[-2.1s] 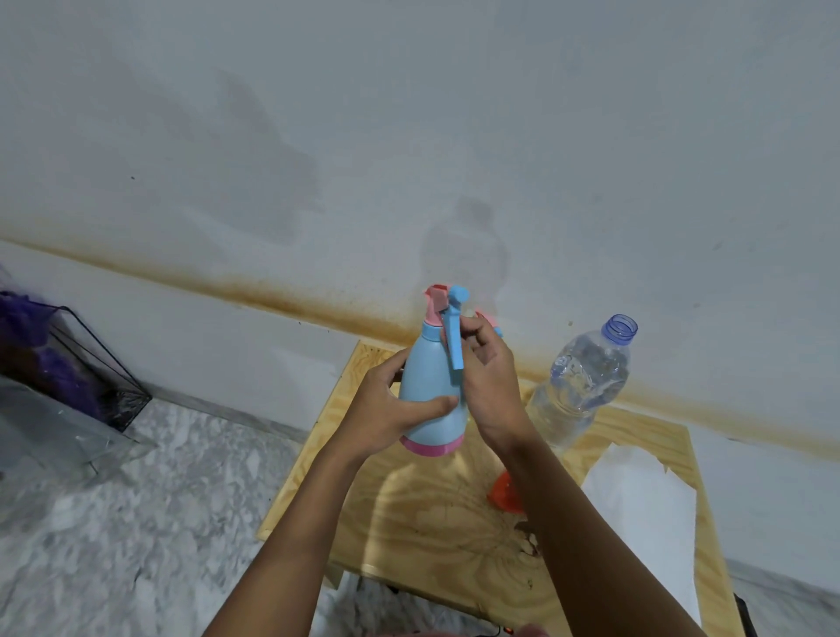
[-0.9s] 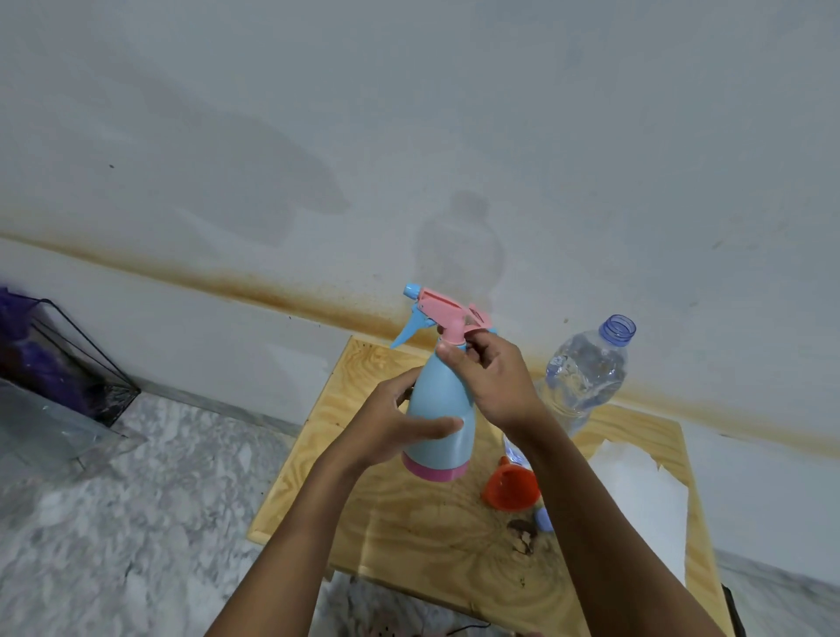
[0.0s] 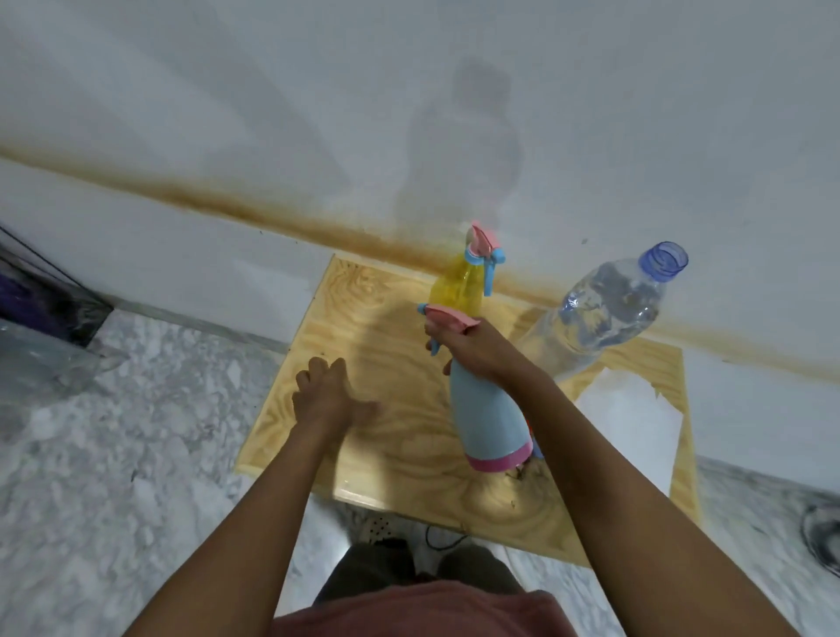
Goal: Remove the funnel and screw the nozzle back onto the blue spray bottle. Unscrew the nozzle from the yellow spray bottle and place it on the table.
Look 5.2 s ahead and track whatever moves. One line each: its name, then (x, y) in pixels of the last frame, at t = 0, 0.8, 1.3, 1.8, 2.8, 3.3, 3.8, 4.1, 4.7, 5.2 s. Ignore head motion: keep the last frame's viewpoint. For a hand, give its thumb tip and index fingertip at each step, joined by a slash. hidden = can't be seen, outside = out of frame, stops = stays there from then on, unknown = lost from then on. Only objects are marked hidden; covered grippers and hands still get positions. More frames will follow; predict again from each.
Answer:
light blue spray bottle with pink base: (488, 412) (479, 413) (477, 415) (473, 422) (380, 312) (374, 273) stops
pink and blue spray nozzle: (449, 318) (435, 329) (429, 332) (428, 336) (374, 249) (373, 224) stops
translucent yellow spray bottle: (458, 289) (458, 289) (458, 289) (458, 289) (458, 289) (464, 291) (459, 285) (447, 287) (450, 317) (477, 330)
pink and blue spray nozzle: (483, 244) (483, 244) (483, 244) (483, 244) (483, 244) (486, 254) (488, 254) (497, 241) (474, 217) (496, 196)
left hand: (384, 407)/(345, 371) (387, 411)/(346, 372) (385, 411)/(345, 371) (385, 411)/(345, 369) (406, 319)/(378, 282) (390, 279)/(372, 248) (390, 281)/(373, 248) (415, 321)/(369, 275) (470, 350)/(447, 284) (500, 348)/(472, 272)
right hand: (429, 321)/(422, 318) (410, 325)/(419, 355) (400, 330)/(414, 361) (399, 332)/(411, 364) (465, 293)/(462, 290) (452, 291)/(492, 280) (449, 274)/(478, 266) (445, 272)/(471, 272) (450, 300)/(480, 272) (475, 298)/(501, 261)

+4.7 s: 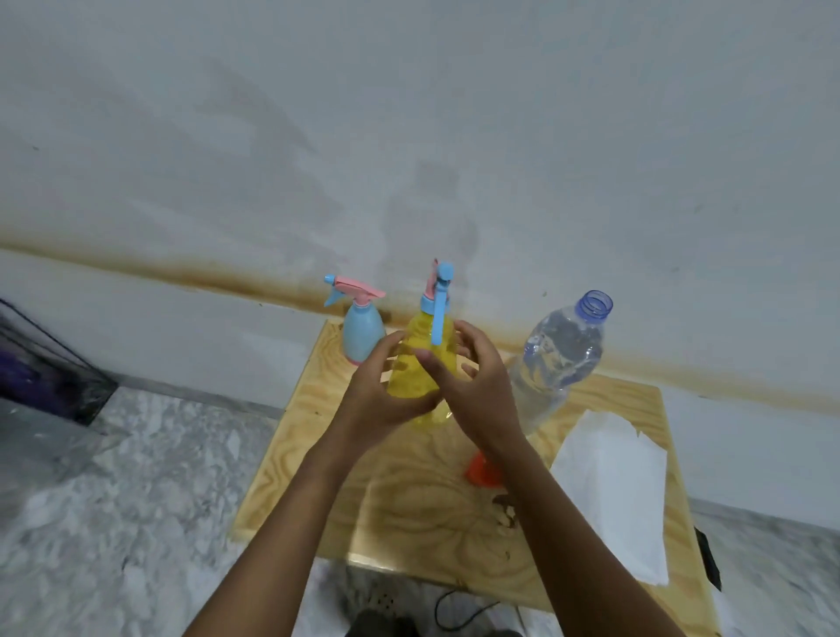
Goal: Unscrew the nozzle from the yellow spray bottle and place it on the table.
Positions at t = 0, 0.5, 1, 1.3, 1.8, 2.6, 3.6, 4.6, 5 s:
translucent yellow spray bottle: (423, 366) (443, 377) (440, 395) (425, 388) (424, 389) (413, 380) (420, 383) (420, 433) (417, 432)
pink and blue spray nozzle: (437, 281) (453, 268) (451, 281) (434, 281) (429, 270) (440, 271) (429, 290) (478, 330) (443, 358)
left hand: (443, 395)/(418, 338) (463, 390)/(433, 326) (470, 398)/(428, 333) (451, 391)/(417, 329) (446, 388)/(424, 333) (440, 381)/(409, 323) (443, 392)/(414, 339) (436, 458)/(417, 411) (440, 449)/(418, 409)
right hand: (418, 351)/(445, 326) (434, 347)/(457, 316) (434, 316)/(438, 311) (422, 314)/(418, 318) (421, 304)/(411, 285) (415, 308)/(425, 292) (415, 323)/(431, 303) (477, 353)/(490, 336) (445, 379)/(452, 378)

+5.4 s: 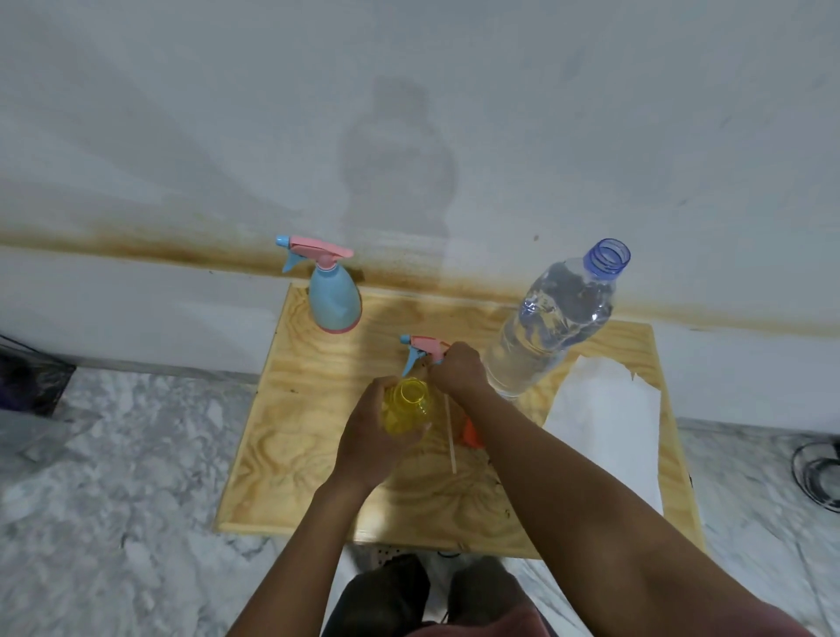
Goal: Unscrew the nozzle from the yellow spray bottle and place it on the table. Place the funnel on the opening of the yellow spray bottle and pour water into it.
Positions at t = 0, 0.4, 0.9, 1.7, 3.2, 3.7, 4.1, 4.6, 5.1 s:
orange plastic funnel: (472, 433) (472, 433) (495, 430) (491, 425) (427, 376) stops
left hand: (429, 425)/(405, 387) (429, 425)/(405, 387) (430, 426)/(406, 386) (434, 425)/(408, 379) (395, 368)/(393, 349) stops
right hand: (433, 362)/(443, 361) (438, 366)/(452, 358) (500, 434)/(502, 401) (517, 400)/(511, 383) (440, 345)/(428, 332) (545, 375)/(574, 353) (540, 331)/(599, 282) (529, 324)/(595, 271) (540, 302)/(586, 253)

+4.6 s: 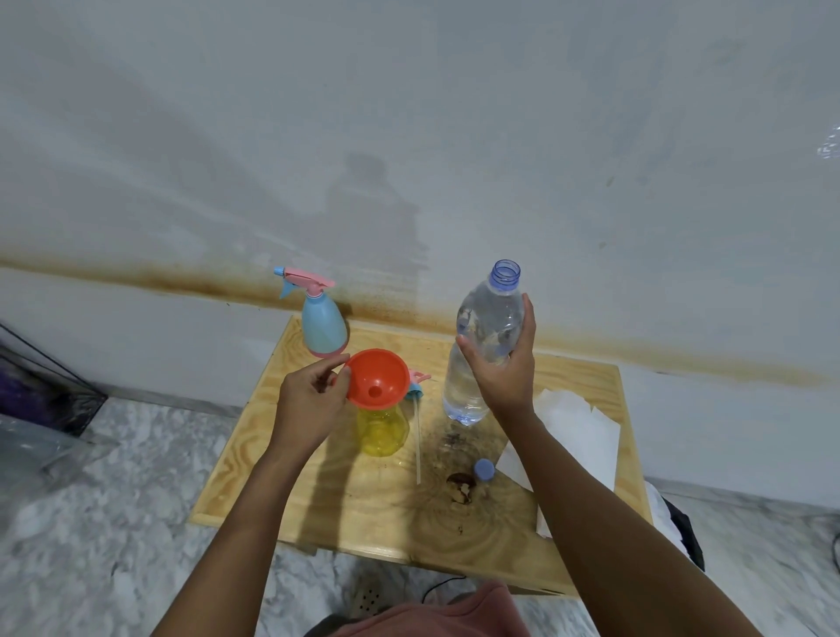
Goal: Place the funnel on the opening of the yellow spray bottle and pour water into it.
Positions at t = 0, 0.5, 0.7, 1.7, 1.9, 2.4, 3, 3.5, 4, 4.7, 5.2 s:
large clear plastic water bottle: (483, 343) (478, 338) (479, 332) (472, 466) (471, 474) (468, 485) (472, 490) (474, 490) (477, 489) stops
right hand: (460, 335)/(518, 295) (469, 316)/(508, 279) (472, 312)/(515, 266) (432, 406)/(446, 353) (429, 410)/(439, 361) (424, 414)/(421, 379) (423, 417)/(419, 389) (423, 416)/(418, 389) (424, 416)/(420, 395) (425, 418)/(421, 403) (421, 419)/(424, 400)

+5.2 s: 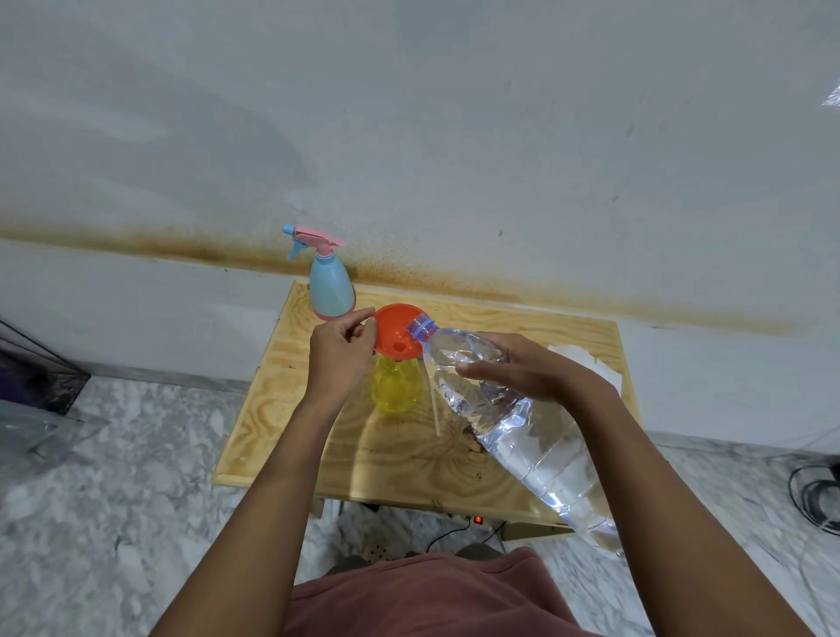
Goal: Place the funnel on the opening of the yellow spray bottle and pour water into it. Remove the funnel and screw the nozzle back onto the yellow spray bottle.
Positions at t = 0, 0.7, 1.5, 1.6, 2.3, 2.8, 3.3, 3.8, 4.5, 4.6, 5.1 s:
pink and blue spray nozzle: hidden (427, 325) (427, 325) (427, 325) (427, 325) (427, 325) (427, 325) (427, 325) (427, 325) (427, 325) (407, 315)
orange plastic funnel: (400, 331) (403, 331) (404, 329) (403, 328) (403, 329) (402, 327) (402, 326) (465, 360) (470, 385) (457, 389) (457, 389)
large clear plastic water bottle: (517, 428) (511, 384) (489, 280) (488, 281) (499, 288) (501, 281) stops
left hand: (370, 317)/(372, 305) (370, 317)/(372, 305) (369, 316)/(373, 305) (369, 317)/(373, 306) (369, 316)/(372, 306) (373, 315)/(373, 303) (396, 371)/(393, 340) (410, 373)/(396, 340) (410, 376)/(396, 342) (412, 380)/(392, 339) (407, 383)/(385, 347)
right hand: (455, 366)/(451, 351) (486, 333)/(481, 283) (480, 245)/(520, 218) (479, 247)/(520, 222) (484, 272)/(538, 244) (425, 319)/(426, 325) (433, 324)/(430, 322) (487, 354)/(485, 346) (493, 390)/(486, 376) (492, 381)/(493, 365) (416, 347)/(424, 347)

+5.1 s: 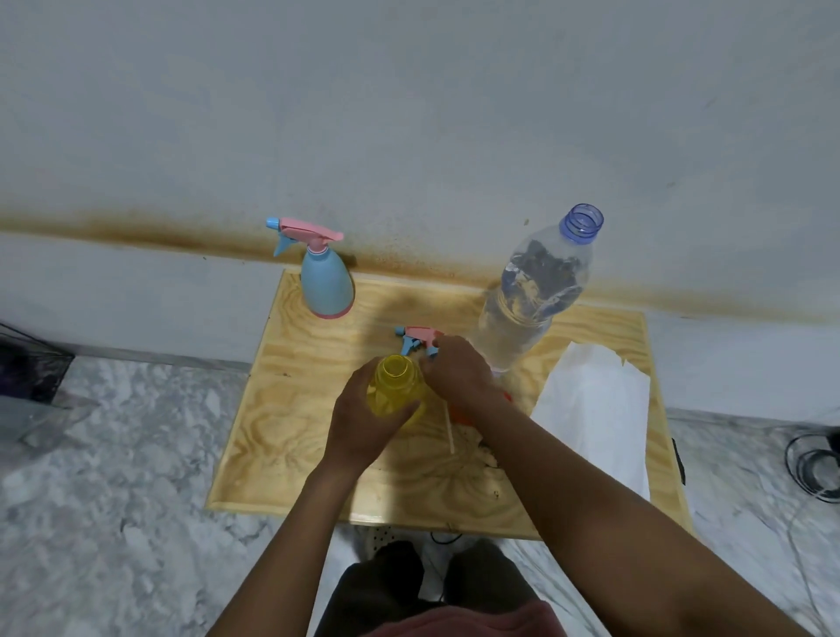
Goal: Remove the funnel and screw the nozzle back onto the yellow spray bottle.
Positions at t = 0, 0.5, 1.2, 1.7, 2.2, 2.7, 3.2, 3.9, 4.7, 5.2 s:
translucent yellow spray bottle: (395, 387) (373, 381) (365, 385) (374, 385) (375, 387) (382, 390) (391, 384) (384, 369) (403, 382) (417, 394)
pink and blue spray nozzle: (420, 336) (405, 326) (486, 191) (394, 303) (375, 350) (367, 342) (384, 323) (378, 321) (384, 330) (350, 354)
left hand: (418, 403)/(391, 360) (397, 397)/(370, 356) (388, 398)/(363, 353) (400, 390)/(370, 344) (406, 381)/(374, 342) (411, 379)/(382, 334) (420, 367)/(390, 320) (419, 362)/(397, 303) (432, 372)/(414, 339) (429, 387)/(418, 329)
right hand: (426, 355)/(434, 351) (426, 346)/(430, 349) (463, 222)/(465, 194) (394, 298)/(393, 270) (378, 325)/(380, 296) (397, 312)/(384, 302) (397, 302)/(387, 280) (371, 295)/(388, 274) (404, 289)/(386, 269) (380, 311)/(384, 284)

